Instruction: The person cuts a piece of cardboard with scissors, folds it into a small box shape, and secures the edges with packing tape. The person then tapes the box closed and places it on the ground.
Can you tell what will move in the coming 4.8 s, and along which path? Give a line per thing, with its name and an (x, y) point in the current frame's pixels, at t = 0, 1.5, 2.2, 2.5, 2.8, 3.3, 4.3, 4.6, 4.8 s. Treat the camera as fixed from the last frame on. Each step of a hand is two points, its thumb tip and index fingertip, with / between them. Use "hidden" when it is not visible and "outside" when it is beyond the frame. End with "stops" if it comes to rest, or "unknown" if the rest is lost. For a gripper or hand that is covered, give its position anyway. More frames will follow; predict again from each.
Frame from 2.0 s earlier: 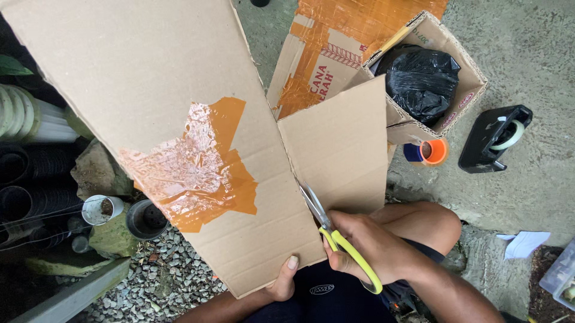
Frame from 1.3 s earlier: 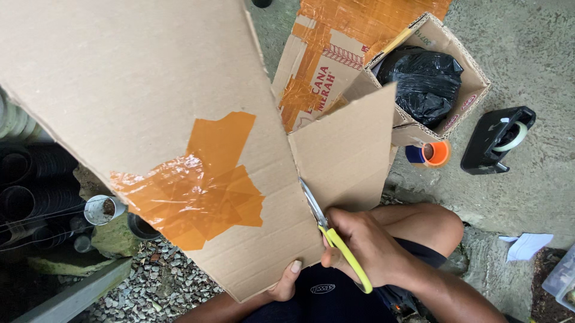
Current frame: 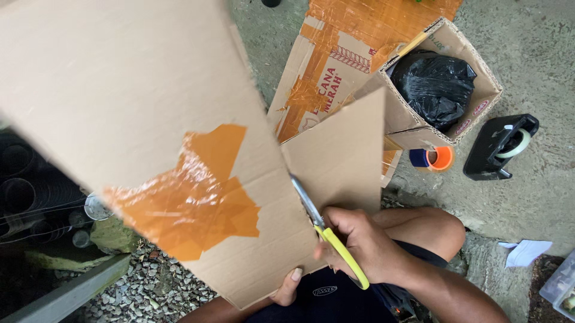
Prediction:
yellow-handled scissors: (323, 229) (306, 208) (265, 196) (263, 195) (265, 197) (331, 211) (325, 231) stops
long cardboard sheet with orange tape patch: (162, 135) (150, 144) (135, 165) (135, 168) (123, 179) (151, 202) (182, 208) stops
plain cardboard lid piece: (340, 157) (314, 151) (277, 143) (272, 146) (267, 153) (260, 161) (265, 174) (240, 175) (169, 169)
left hand: (297, 271)/(291, 242) (290, 270)/(287, 244) (270, 263)/(271, 245) (266, 263)/(263, 244) (244, 261)/(239, 247) (189, 251)/(177, 249) (265, 167)/(260, 174) (219, 189)/(222, 191) (154, 201)/(153, 195)
right hand: (313, 245)/(324, 247) (303, 233)/(307, 228) (258, 210)/(271, 214) (254, 206)/(264, 215) (257, 209)/(261, 208) (326, 217)/(335, 208) (317, 240)/(332, 232) (314, 240)/(331, 233) (314, 244)/(332, 236)

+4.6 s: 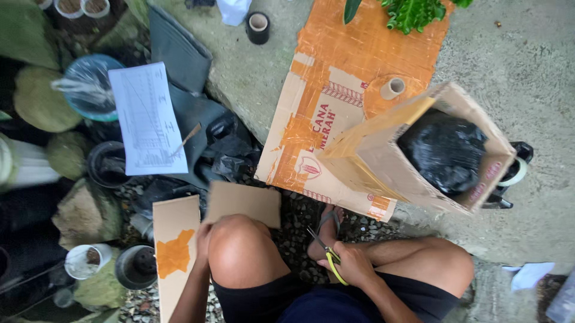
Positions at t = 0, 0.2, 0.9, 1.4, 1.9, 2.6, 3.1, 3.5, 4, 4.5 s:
yellow-handled scissors: (329, 252) (330, 256) (503, 278) (568, 285) outside outside outside outside outside outside
plain cardboard lid piece: (243, 203) (168, 208) outside (451, 286) (530, 247) (541, 167) (515, 170) (510, 161) (507, 156) (511, 158)
tall cardboard box with black bag inside: (422, 151) (422, 151) (422, 151) (422, 151) (454, 156) (428, 177) (421, 174) (405, 168) (406, 169) (416, 179)
left hand: (218, 216)/(221, 216) (150, 239)/(148, 232) (400, 303)/(384, 288) (367, 183)/(485, 65) (437, 213)/(451, 93) (415, 230)/(416, 151) (429, 251)/(392, 160) (423, 246)/(416, 180) (428, 263)/(415, 167) (442, 223)/(437, 143)
right hand: (321, 264)/(338, 255) (323, 270)/(340, 259) (457, 292)/(475, 274) (523, 286)/(527, 284) outside outside outside outside (560, 126)/(574, 124) (549, 121)/(563, 120)

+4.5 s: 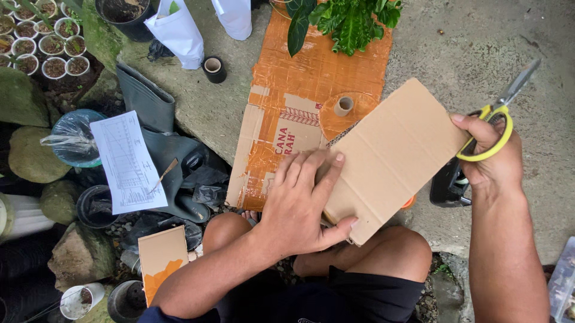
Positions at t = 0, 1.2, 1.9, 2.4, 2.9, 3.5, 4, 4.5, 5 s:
yellow-handled scissors: (494, 111) (447, 176) (425, 203) (422, 191) (429, 191) (424, 191) (408, 224) (378, 220) (426, 214)
plain cardboard lid piece: (391, 160) (405, 146) (401, 148) (404, 149) (402, 148) (400, 149) (407, 154) (396, 143) (383, 131)
left hand: (355, 222)/(335, 157) (352, 199)/(343, 146) (366, 201)/(341, 147) (364, 203)/(340, 148) (365, 205)/(338, 150) (366, 207)/(337, 153) (351, 200)/(342, 149) (353, 197)/(340, 153) (361, 188)/(349, 154)
right hand: (459, 119)/(472, 116) (427, 184)/(429, 179) (418, 226)/(408, 197) (421, 216)/(414, 198) (418, 223)/(418, 194) (410, 207)/(424, 211) (382, 241)/(390, 221) (334, 220)/(359, 191) (408, 212)/(405, 207)

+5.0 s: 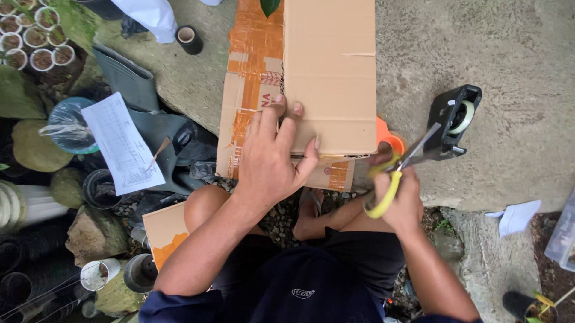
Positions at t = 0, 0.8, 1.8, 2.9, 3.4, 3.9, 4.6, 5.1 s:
yellow-handled scissors: (397, 167) (382, 181) (322, 222) (308, 308) stops
plain cardboard lid piece: (330, 76) (332, 86) (235, 109) (221, 245) (221, 245) (223, 256) (240, 259) (251, 265)
tall cardboard box with black bag inside: (323, 148) (333, 147) (324, 129) stops
left hand: (314, 141)/(296, 105) (321, 137)/(305, 98) (231, 196)/(233, 163) (251, 300)/(253, 287) (236, 289)/(240, 280) (240, 299)/(242, 287) (249, 299)/(253, 287) (254, 303)/(258, 291)
right hand: (378, 165)/(378, 161) (365, 180)/(369, 209) (309, 238)/(322, 231) outside/(308, 313) outside/(309, 310) outside/(301, 310) outside/(303, 311) outside/(300, 308)

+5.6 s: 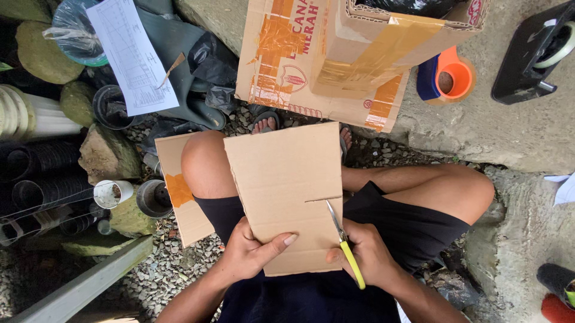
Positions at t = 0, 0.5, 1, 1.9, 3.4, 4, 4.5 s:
yellow-handled scissors: (343, 241) (335, 232) (306, 181) (392, 154) (324, 238) (326, 240) (324, 244)
plain cardboard lid piece: (287, 199) (277, 193) (196, 187) (297, 189) (266, 176) (271, 176) (285, 185)
left hand: (289, 237)/(293, 227) (281, 234)/(283, 223) (222, 224)/(222, 211) (174, 226)/(151, 186) (238, 185)/(224, 198) (242, 187)/(220, 201) (256, 199)/(239, 208)
right hand: (324, 255)/(323, 230) (315, 246)/(318, 230) (329, 169)/(303, 206) (360, 185)/(352, 157) (319, 274)/(338, 238) (316, 272)/(344, 244) (314, 274)/(338, 251)

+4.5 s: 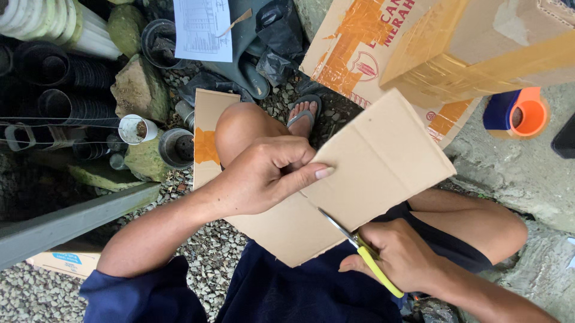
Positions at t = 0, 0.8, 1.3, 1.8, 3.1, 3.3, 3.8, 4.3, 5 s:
yellow-handled scissors: (358, 244) (356, 248) (358, 255) (355, 252) (384, 201) (434, 188) (491, 119) outside outside
plain cardboard lid piece: (359, 170) (373, 178) (383, 184) (382, 184) (158, 115) (149, 102) (350, 81) (456, 236) outside
small plain cardboard offcut: hidden (292, 242) (292, 246) (292, 245) (220, 176) (220, 176) hidden hidden hidden
left hand: (325, 176)/(301, 181) (331, 189)/(318, 186) (334, 197)/(322, 192) (336, 196)/(326, 191) (151, 136)/(154, 139) (141, 132)/(149, 130) (285, 90)/(290, 87) (438, 212)/(441, 205) (459, 131)/outside
right hand: (341, 270)/(369, 255) (342, 276)/(357, 254) (351, 286)/(361, 260) (340, 277)/(347, 252) (372, 218)/(388, 199) (410, 196)/(423, 192) (473, 132)/(485, 131) (501, 261)/(538, 203) outside

